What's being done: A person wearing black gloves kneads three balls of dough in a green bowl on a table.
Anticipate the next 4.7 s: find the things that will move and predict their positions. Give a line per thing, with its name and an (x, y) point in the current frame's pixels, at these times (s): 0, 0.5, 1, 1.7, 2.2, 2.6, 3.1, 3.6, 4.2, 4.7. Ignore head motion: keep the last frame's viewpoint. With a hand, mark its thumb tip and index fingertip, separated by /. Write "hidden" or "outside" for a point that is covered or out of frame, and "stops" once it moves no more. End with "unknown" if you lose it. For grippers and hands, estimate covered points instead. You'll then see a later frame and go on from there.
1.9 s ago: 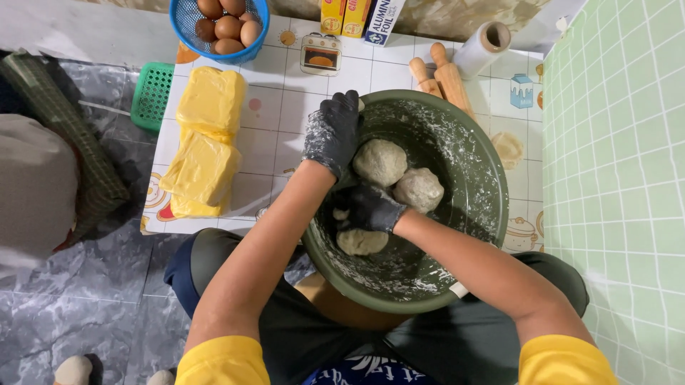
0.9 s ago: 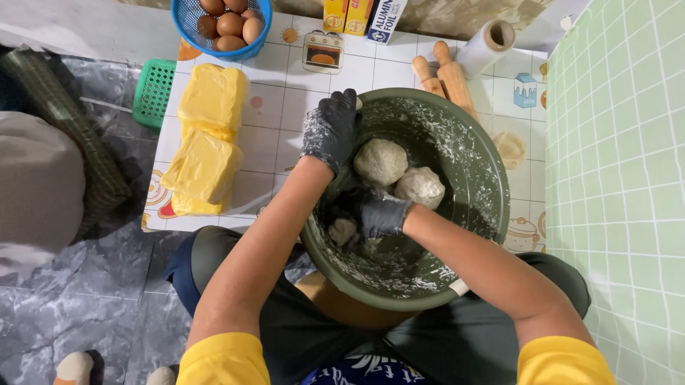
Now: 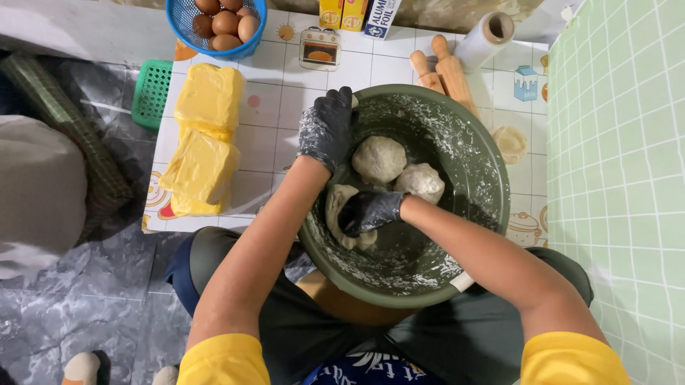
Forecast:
pale dough ball: (345, 217) (345, 212) (351, 184) (345, 217) (349, 231) (345, 189) (359, 225) (342, 218) (348, 208) (353, 217)
right hand: (358, 205)/(359, 198) (333, 216)/(330, 177) (347, 195)/(348, 163) (341, 222)/(334, 220) (342, 227)/(333, 205) (348, 199)/(346, 180) (337, 227)/(332, 201) (341, 226)/(337, 201) (345, 220)/(341, 197) (338, 202)/(337, 180)

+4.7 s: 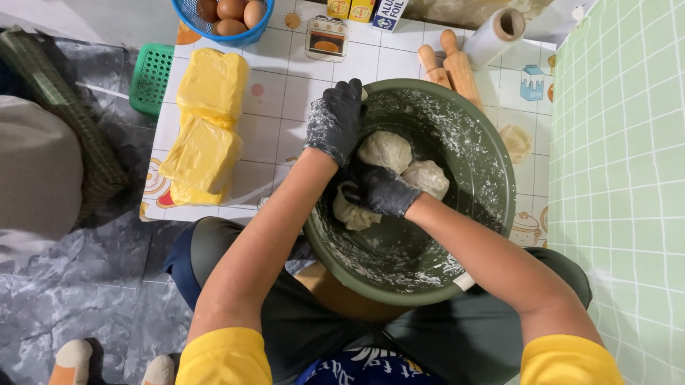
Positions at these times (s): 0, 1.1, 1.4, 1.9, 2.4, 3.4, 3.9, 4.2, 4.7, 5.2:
pale dough ball: (354, 213) (357, 225) (358, 222) (352, 220) (348, 233) (350, 206) (369, 230) (369, 237) (356, 215) (354, 214)
right hand: (340, 198)/(339, 175) (356, 238)/(350, 215) (349, 215)/(337, 202) (347, 222)/(336, 209) (346, 227)/(336, 213) (347, 212)/(341, 176) (354, 202)/(359, 188) (341, 213)/(350, 186) (357, 245)/(368, 235) (352, 215)/(349, 202)

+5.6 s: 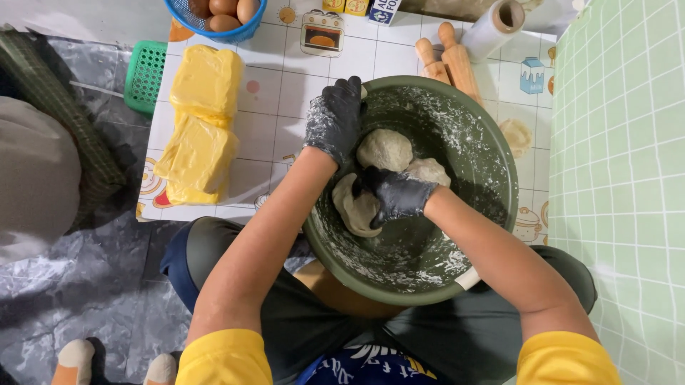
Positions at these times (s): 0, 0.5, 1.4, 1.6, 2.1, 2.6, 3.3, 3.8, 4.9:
pale dough ball: (355, 206) (354, 206) (345, 210) (342, 207) (341, 205) (348, 191) (354, 207) (345, 203) (347, 201)
right hand: (375, 227)/(369, 192) (369, 226)/(367, 192) (338, 206)/(343, 189) (347, 221)/(353, 203) (340, 209)/(348, 174) (344, 198)/(347, 175) (330, 199)/(341, 176) (333, 194)/(348, 173) (338, 191)/(333, 166)

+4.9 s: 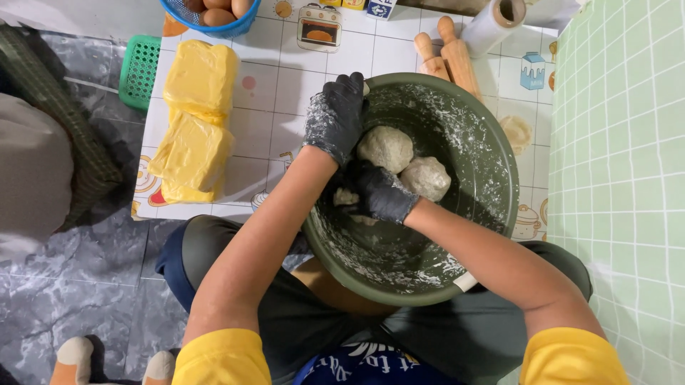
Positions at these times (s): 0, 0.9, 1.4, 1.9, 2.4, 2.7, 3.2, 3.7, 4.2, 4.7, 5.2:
pale dough ball: (347, 200) (342, 209) (363, 223) (360, 221) (367, 226) (361, 215) (346, 207) (345, 176) (343, 192) (346, 199) (343, 199)
right hand: (338, 190)/(333, 164) (327, 208)/(339, 184) (344, 206)/(343, 192) (347, 204)/(351, 198) (350, 191)/(346, 202) (368, 181)/(344, 177) (338, 205)/(330, 186) (335, 178)/(348, 157) (342, 208)/(348, 186) (338, 189)/(351, 181) (347, 225)/(350, 206)

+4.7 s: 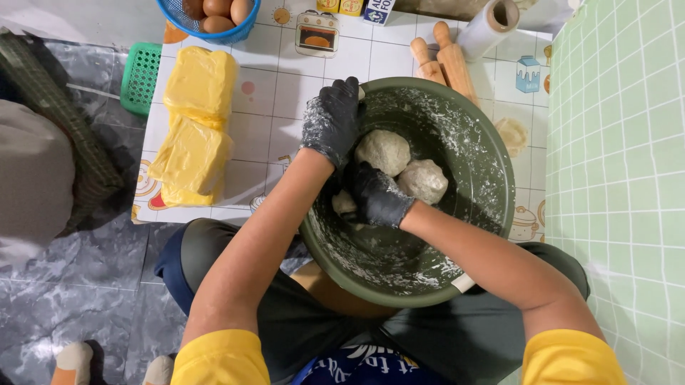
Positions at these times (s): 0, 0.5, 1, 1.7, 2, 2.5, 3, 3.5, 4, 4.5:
pale dough ball: (345, 203) (342, 203) (341, 213) (340, 196) (342, 208) (341, 197) (345, 217) (341, 212) stops
right hand: (337, 193)/(350, 185) (346, 229)/(350, 209) (328, 219)/(342, 205) (350, 223)/(360, 208) (350, 206)/(365, 197) (356, 184)/(363, 172) (348, 223)/(354, 210) (341, 219)/(342, 204) (345, 227)/(338, 203) (332, 227)/(332, 201)

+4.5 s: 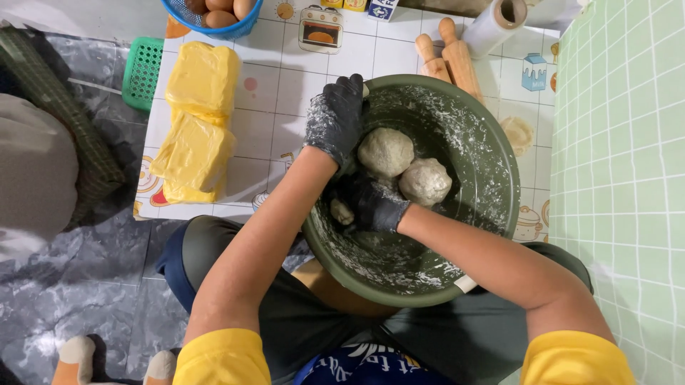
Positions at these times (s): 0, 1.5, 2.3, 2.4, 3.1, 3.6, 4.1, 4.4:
pale dough ball: (341, 212) (341, 196) (344, 211) (341, 210) (358, 225) (343, 206) (342, 207) (348, 198)
right hand: (335, 224)/(335, 197) (344, 214)/(327, 197) (345, 222)/(341, 193) (342, 224)/(345, 195) (346, 216)/(342, 191) (342, 228)/(342, 195) (328, 228)/(328, 189) (336, 225)/(331, 183)

